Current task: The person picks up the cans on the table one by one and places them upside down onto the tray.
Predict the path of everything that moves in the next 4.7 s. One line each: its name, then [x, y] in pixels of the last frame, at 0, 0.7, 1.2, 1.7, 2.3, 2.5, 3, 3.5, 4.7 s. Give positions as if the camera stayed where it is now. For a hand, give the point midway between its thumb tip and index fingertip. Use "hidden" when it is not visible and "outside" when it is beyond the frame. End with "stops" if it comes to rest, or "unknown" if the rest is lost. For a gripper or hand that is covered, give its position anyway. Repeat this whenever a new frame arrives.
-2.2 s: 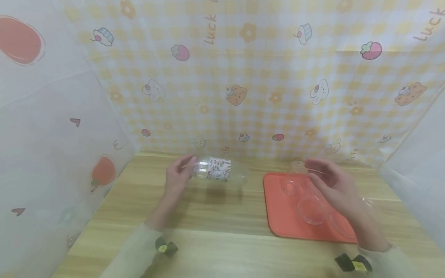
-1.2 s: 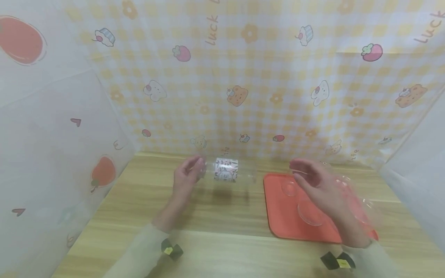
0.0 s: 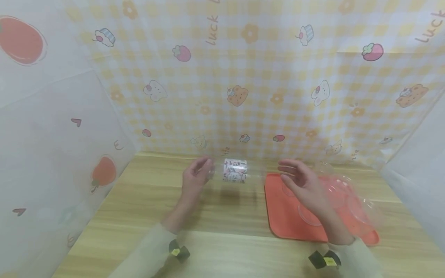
clear plastic can with floral label: [237, 171] [243, 172] [249, 173] [252, 173] [256, 172] [258, 171] [262, 171] [263, 170] [269, 170]
left hand: [208, 159] [213, 160] [218, 161] [220, 161] [220, 162] [220, 163] [219, 164] [216, 164] [207, 165]
right hand: [279, 170] [273, 170] [266, 172] [268, 173] [272, 171] [274, 171] [279, 170] [281, 170] [288, 169]

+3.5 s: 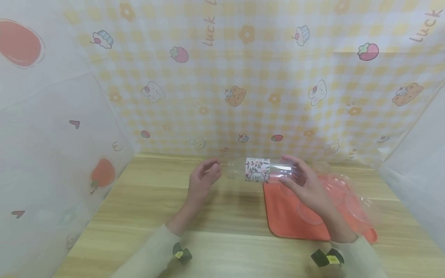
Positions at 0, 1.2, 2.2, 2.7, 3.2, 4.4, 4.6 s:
clear plastic can with floral label: [261, 170] [267, 170] [275, 168] [278, 169] [284, 169] [299, 170] [301, 172]
left hand: [215, 164] [206, 165] [202, 167] [200, 167] [199, 167] [188, 169] [187, 170]
right hand: [279, 169] [286, 168] [294, 167] [298, 166] [304, 167] [321, 168] [322, 168]

